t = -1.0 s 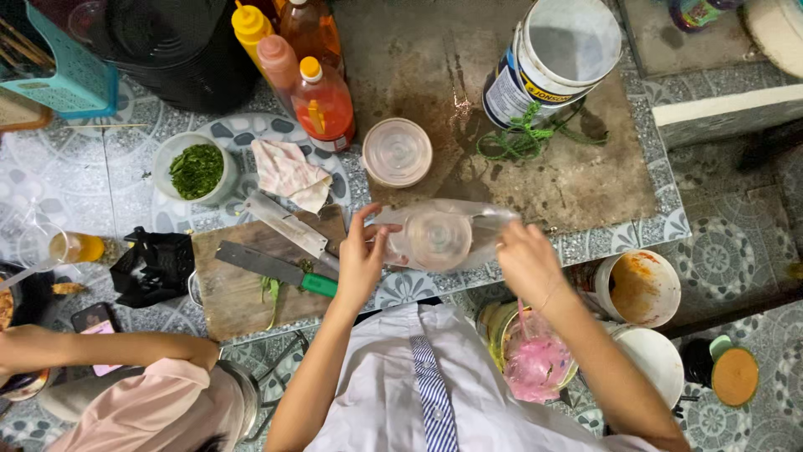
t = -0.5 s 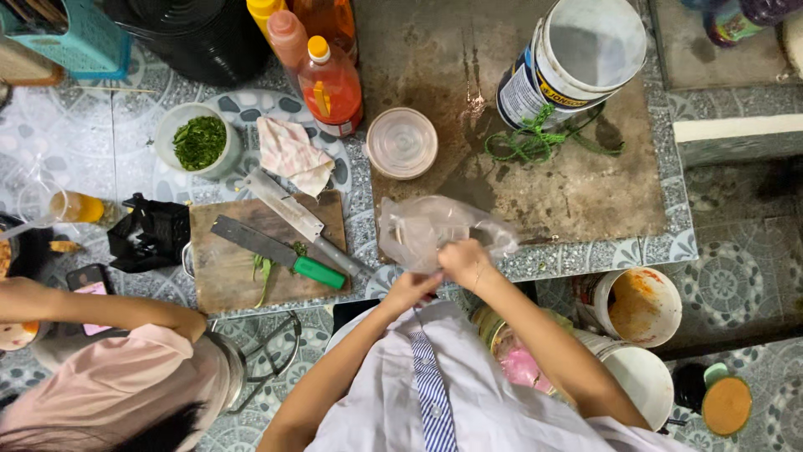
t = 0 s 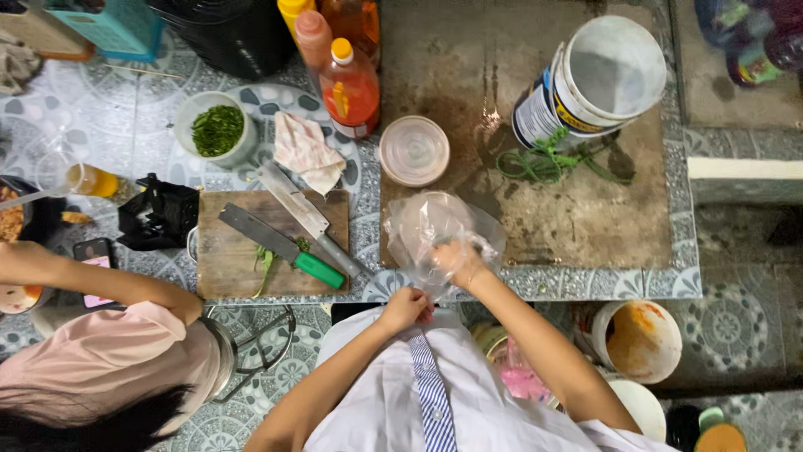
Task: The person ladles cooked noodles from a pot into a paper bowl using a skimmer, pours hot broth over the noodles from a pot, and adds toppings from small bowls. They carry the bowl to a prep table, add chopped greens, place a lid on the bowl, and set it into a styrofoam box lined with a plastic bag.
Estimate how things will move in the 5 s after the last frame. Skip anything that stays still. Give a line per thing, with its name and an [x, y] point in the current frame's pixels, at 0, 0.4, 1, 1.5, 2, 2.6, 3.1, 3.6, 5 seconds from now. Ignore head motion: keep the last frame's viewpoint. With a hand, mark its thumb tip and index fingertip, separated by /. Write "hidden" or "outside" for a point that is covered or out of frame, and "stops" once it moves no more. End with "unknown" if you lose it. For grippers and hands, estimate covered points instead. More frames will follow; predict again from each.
clear plastic carrier bag: [445, 239] [458, 221] [448, 228] stops
left hand: [430, 296]/[435, 309] [446, 259]/[453, 235] [356, 237]/[365, 228] outside outside outside outside outside [360, 194]/[374, 166]
right hand: [438, 263]/[433, 256] [492, 237]/[488, 215] [497, 205]/[493, 175] [225, 30]/[233, 17] outside outside outside outside [406, 231]/[407, 199]

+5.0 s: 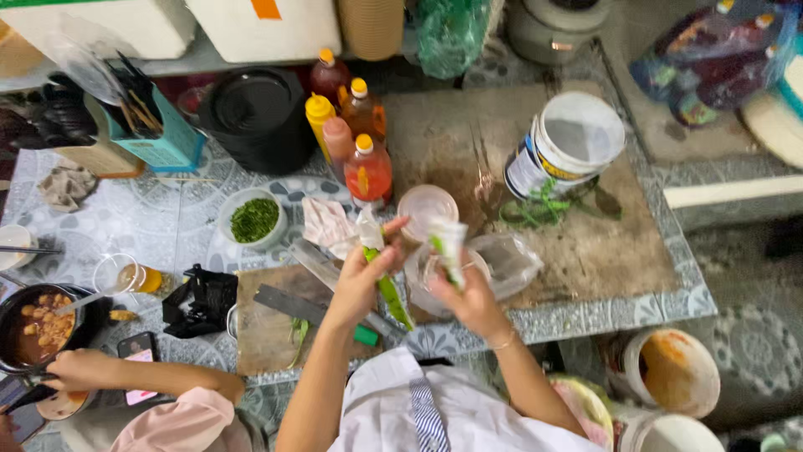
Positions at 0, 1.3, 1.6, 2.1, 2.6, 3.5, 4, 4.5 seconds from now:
clear plastic carrier bag: [489, 267] [476, 275] [460, 281] [460, 281] hidden hidden hidden hidden
green and white utensil packet: [385, 276] [350, 271] [351, 274] [351, 274] hidden hidden hidden hidden
green and white utensil packet: [448, 252] [430, 289] [419, 280] [419, 280] hidden hidden hidden hidden
left hand: [391, 255]/[399, 230] [423, 273]/[421, 234] [306, 166]/[313, 158] outside [245, 7]/outside outside outside outside
right hand: [435, 283]/[432, 255] [432, 294]/[439, 292] [488, 202]/[482, 200] [378, 165]/[374, 162] [336, 101]/[331, 95] [302, 28]/outside outside outside

